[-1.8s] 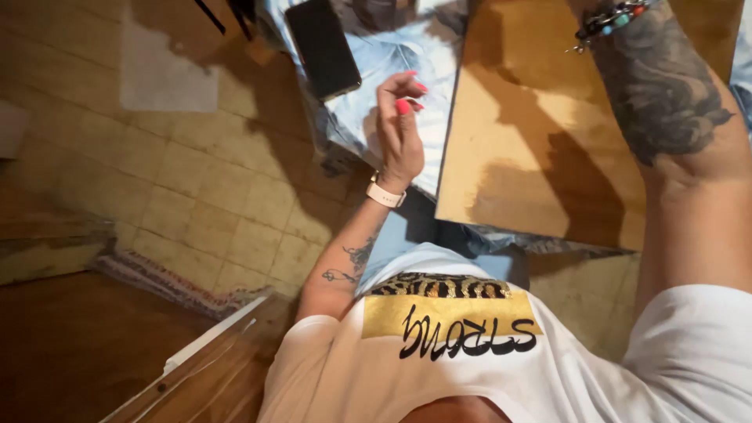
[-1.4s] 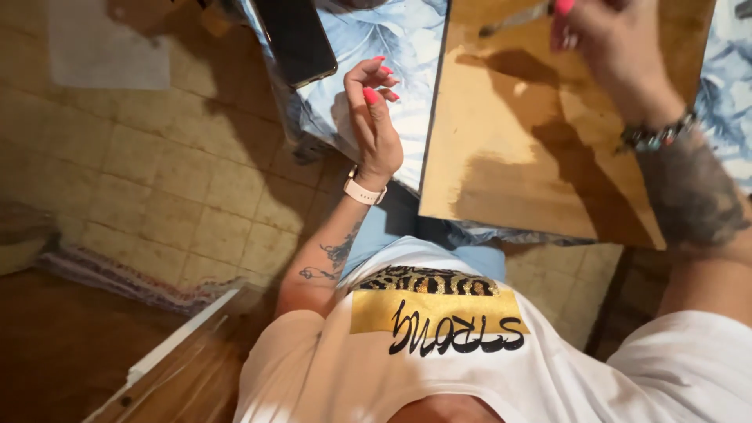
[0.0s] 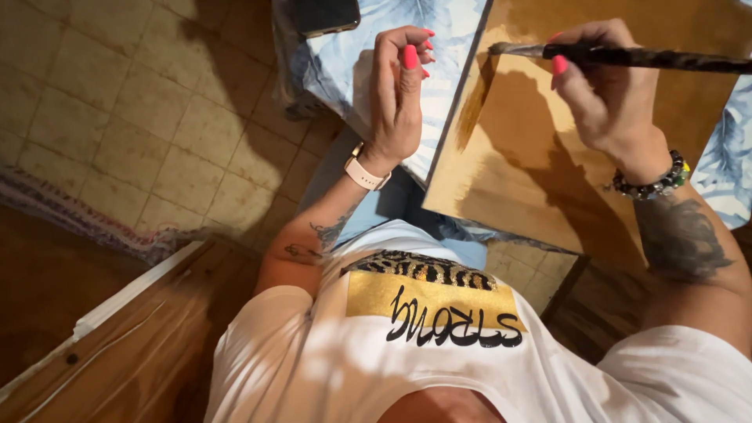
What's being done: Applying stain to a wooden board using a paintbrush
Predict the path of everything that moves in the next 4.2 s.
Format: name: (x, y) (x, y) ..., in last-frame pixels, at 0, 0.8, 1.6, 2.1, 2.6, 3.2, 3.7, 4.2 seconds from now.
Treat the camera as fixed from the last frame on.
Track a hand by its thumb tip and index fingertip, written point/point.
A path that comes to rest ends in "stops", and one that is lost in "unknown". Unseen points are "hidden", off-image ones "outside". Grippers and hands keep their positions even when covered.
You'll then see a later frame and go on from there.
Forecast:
long black-handled paintbrush: (623, 56) (593, 126) (576, 101) (574, 60) (578, 27) (535, 13) (584, 33) (576, 103)
right hand: (556, 57)/(561, 42) (519, 115)/(526, 112) (509, 116)/(513, 124) (517, 65)/(525, 77) (532, 24)/(544, 46) outside/(543, 6) (545, 21)/(545, 23) (518, 95)/(524, 104)

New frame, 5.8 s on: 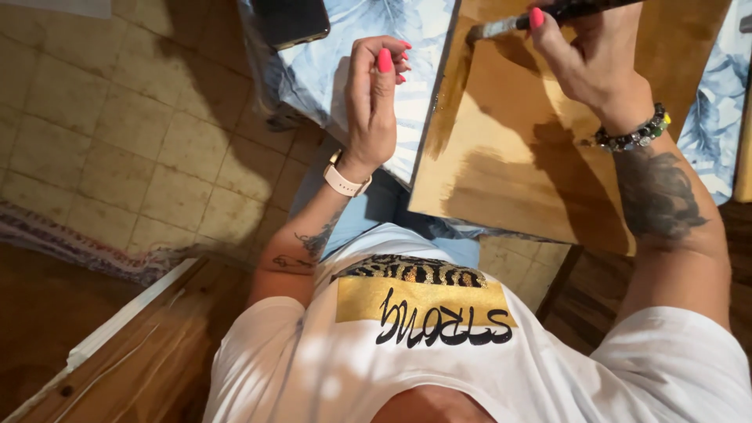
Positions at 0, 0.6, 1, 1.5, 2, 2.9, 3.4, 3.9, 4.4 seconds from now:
long black-handled paintbrush: (570, 9) (554, 5) (596, 24) (603, 35) (548, 21) (628, 55) (589, 55) (600, 61) (601, 65)
right hand: (540, 6)/(543, 14) (520, 5)/(517, 23) (577, 23)/(586, 29) (564, 38)/(571, 49) (510, 27)/(510, 39) (578, 57)/(584, 61) (506, 65)/(513, 62) (504, 69)/(506, 64) (523, 82)/(528, 83)

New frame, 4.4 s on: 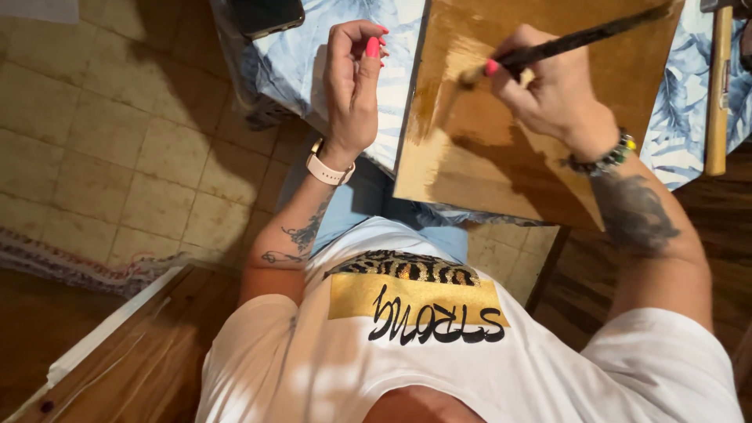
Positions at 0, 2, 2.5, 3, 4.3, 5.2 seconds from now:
long black-handled paintbrush: (570, 42) hidden hidden hidden (584, 95) (559, 83)
left hand: (369, 44)/(380, 34) (370, 36)/(381, 26) (378, 37)/(388, 27) (385, 49)/(393, 36) (370, 55)/(379, 43) (369, 54)/(378, 42)

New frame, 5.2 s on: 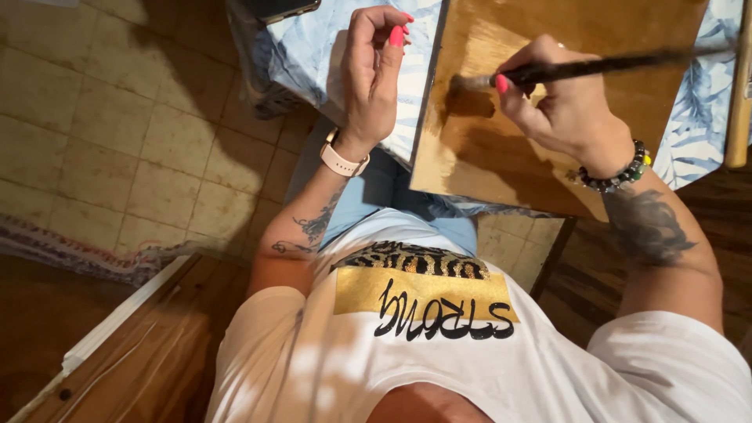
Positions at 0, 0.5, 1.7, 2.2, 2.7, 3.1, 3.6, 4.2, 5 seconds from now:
long black-handled paintbrush: (593, 67) (596, 53) (608, 43) (596, 37) (590, 64) (589, 86) (588, 107) (603, 62) (601, 15)
right hand: (501, 86)/(511, 79) (529, 87)/(529, 76) (518, 49)/(528, 50) (496, 47)/(503, 50) (491, 75)/(499, 70) (494, 86)/(500, 86) (494, 103)/(497, 107) (515, 80)/(527, 87) (520, 25)/(519, 25)

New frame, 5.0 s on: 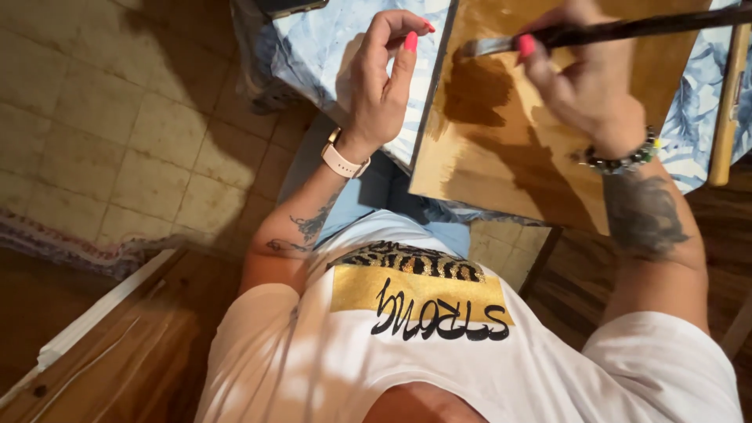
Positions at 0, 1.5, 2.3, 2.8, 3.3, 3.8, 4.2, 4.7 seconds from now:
long black-handled paintbrush: (607, 32) (628, 36) (562, 10) (558, 19) (597, 17) (608, 19) outside outside
right hand: (527, 36)/(527, 36) (577, 56)/(581, 53) (514, 21)/(515, 21) (523, 32)/(527, 36) (570, 34)/(567, 36) (585, 34)/(579, 42) (527, 7)/(518, 22) outside/(541, 16)

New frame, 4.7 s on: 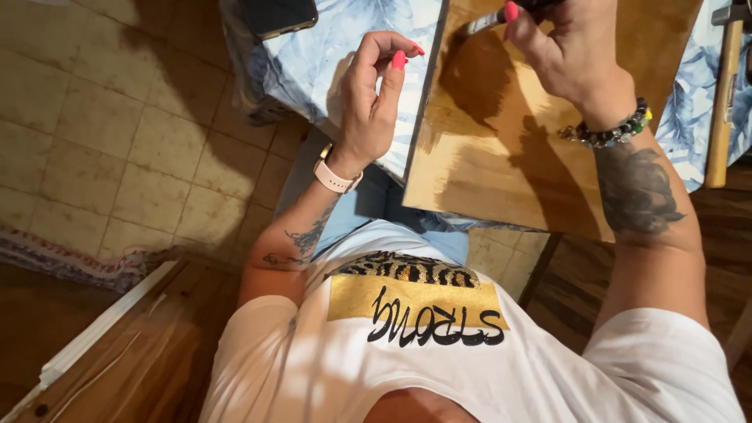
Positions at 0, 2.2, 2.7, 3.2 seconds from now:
long black-handled paintbrush: (526, 7) (590, 7) outside (541, 28)
right hand: (518, 14)/(525, 29) (581, 3)/(584, 27) outside/(542, 5) (520, 33)/(519, 33)

